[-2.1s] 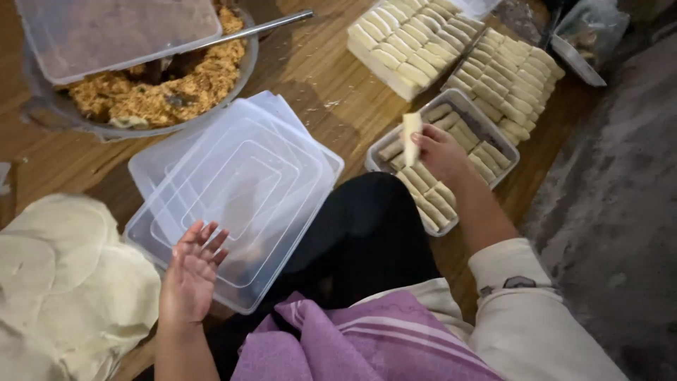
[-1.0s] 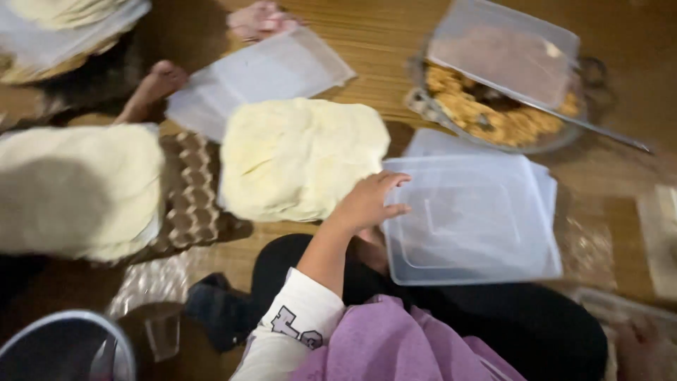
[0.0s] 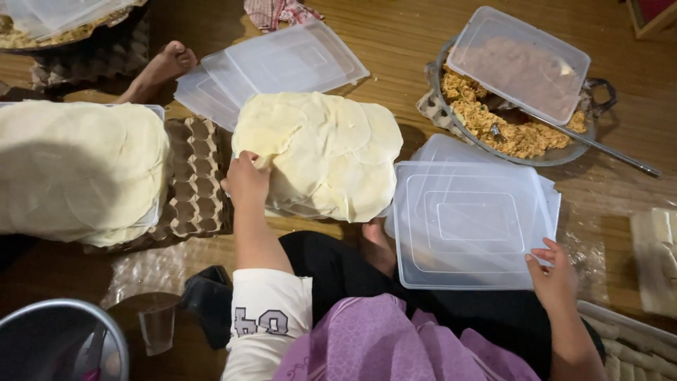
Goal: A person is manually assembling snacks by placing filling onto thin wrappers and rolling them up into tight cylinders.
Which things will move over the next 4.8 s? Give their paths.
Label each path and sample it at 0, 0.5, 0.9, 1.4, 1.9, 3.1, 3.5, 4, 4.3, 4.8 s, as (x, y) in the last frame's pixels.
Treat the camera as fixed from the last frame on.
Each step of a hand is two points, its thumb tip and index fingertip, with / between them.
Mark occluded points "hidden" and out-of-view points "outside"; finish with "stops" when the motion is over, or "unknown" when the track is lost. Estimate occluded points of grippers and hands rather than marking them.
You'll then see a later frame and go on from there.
thin pale snack wrapper: (264, 144) (273, 156) (361, 212) (465, 277) (469, 262) (483, 188) (453, 211) (448, 216) (458, 209) (467, 226)
left hand: (267, 170)/(256, 158) (295, 171)/(294, 170) (423, 227)/(416, 222) (449, 265)/(445, 260) (441, 272)/(446, 251) (466, 204)/(459, 203) (438, 259)/(426, 247) (416, 210)/(407, 210) (428, 212)/(423, 210) (448, 227)/(451, 192)
right hand: (530, 260)/(545, 243) (525, 257)/(539, 240) (450, 273)/(464, 231) (494, 283)/(484, 270) (514, 268)/(500, 261) (511, 214)/(507, 216) (479, 250)/(478, 249) (468, 235)/(467, 232) (420, 236)/(438, 221) (473, 216)/(472, 218)

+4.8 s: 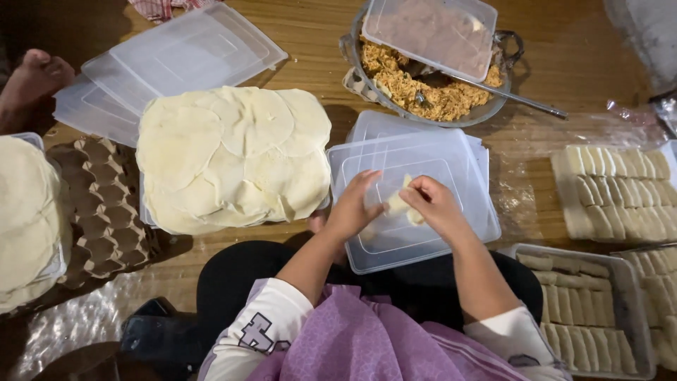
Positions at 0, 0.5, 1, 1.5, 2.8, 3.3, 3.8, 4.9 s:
thin pale snack wrapper: (404, 202) (402, 216) (403, 237) (401, 219) (382, 203) (386, 208) stops
left hand: (385, 208)/(381, 171) (376, 193)/(378, 198) (385, 216)/(381, 212) (384, 195)/(378, 199) (379, 233)/(370, 223) (382, 221)/(377, 208) (368, 189)/(365, 180) (374, 198)/(369, 193)
right hand: (406, 191)/(407, 193) (430, 197)/(425, 200) (428, 226)/(423, 215) (432, 201)/(430, 206) (400, 180)/(400, 176) (422, 136)/(422, 134) (400, 85)/(407, 67) (428, 107)/(436, 96)

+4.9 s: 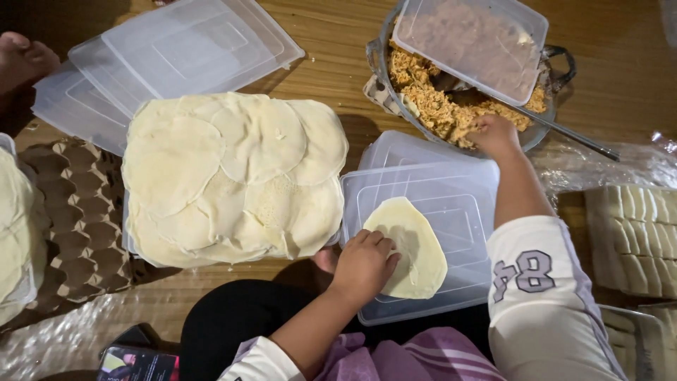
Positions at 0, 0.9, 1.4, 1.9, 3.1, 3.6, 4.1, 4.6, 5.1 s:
pinch of orange shredded filling: (470, 129) (411, 256) (410, 274) (408, 271) (408, 275) (410, 277) (410, 276) (405, 275) (405, 273)
left hand: (397, 256)/(391, 247) (389, 250)/(384, 243) (396, 287)/(394, 270) (408, 284)/(405, 264) (397, 292)/(394, 260) (405, 281)/(400, 269) (396, 290)/(388, 243) (379, 283)/(376, 255) (369, 301)/(364, 295)
right hand: (465, 138)/(476, 126) (415, 262)/(416, 243) (417, 279)/(416, 265) (419, 280)/(419, 267) (420, 279)/(419, 268) (445, 245)/(444, 238) (440, 240)/(448, 237) (417, 294)/(411, 267) (430, 289)/(427, 278)

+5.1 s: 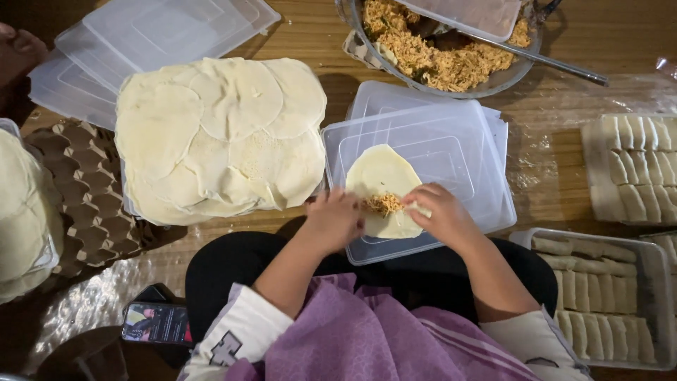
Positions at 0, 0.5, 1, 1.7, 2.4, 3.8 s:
left hand: (355, 232)/(350, 227) (365, 219)/(368, 216) (362, 201)/(355, 197) (341, 204)/(341, 209) (378, 225)/(383, 200) (378, 215)/(375, 202)
right hand: (410, 214)/(406, 204) (406, 240)/(411, 228) (384, 214)/(383, 209) (374, 218)/(366, 205) (411, 203)/(408, 201) (388, 217)/(388, 199)

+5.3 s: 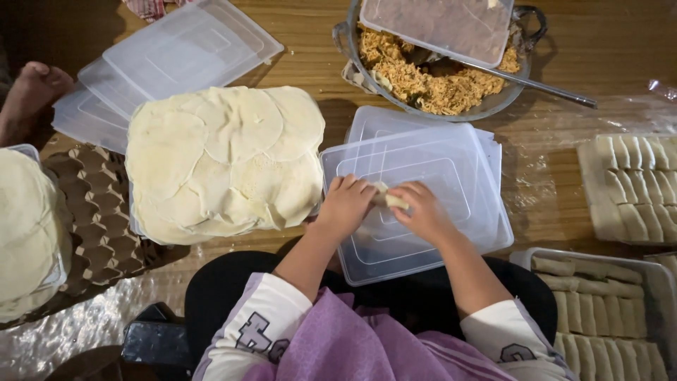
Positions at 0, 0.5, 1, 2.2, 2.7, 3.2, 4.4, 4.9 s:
thin pale snack wrapper: (387, 197) (389, 191) (392, 197) (395, 204) (394, 213) (379, 196) (478, 232) (552, 289)
left hand: (376, 205)/(371, 191) (371, 188)/(364, 183) (399, 201)/(394, 187) (404, 212)/(394, 197) (373, 175)/(406, 189) (350, 165)/(389, 171) (392, 213)/(398, 189) (362, 204)/(360, 188)
right hand: (395, 210)/(389, 192) (399, 207)/(401, 184) (416, 184)/(417, 176) (419, 188)/(420, 185) (403, 184)/(396, 180) (370, 238)/(384, 175) (482, 237)/(472, 228) (551, 292)/(554, 295)

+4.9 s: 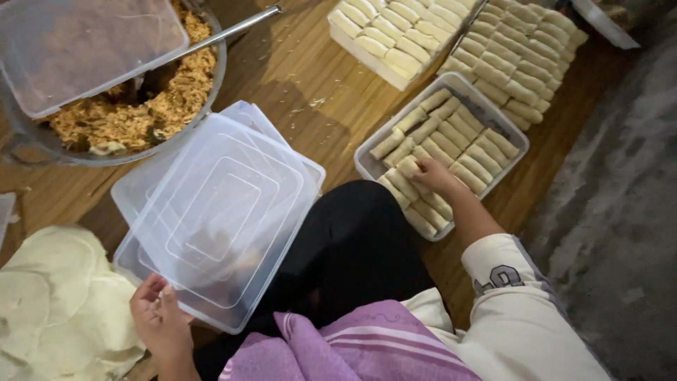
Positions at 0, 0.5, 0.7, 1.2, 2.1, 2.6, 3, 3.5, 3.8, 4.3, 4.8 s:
thin pale snack wrapper: outside outside outside outside outside outside outside (165, 374) (187, 342) (195, 334) (146, 282)
left hand: (169, 292)/(156, 279) (149, 313)/(136, 302) (84, 337)/(66, 329) outside outside outside outside outside/(115, 363) (146, 360)/(153, 340) (137, 347)/(146, 339) (156, 326)/(153, 319)
right hand: (414, 177)/(418, 176) (427, 167)/(426, 161) (410, 156)/(402, 146) (275, 223)/(275, 213) (266, 200)/(263, 178) (276, 206)/(275, 185) (214, 285)/(205, 263) (168, 354)/(160, 351) (164, 320)/(168, 318) (201, 303)/(204, 295) (204, 261)/(191, 269)

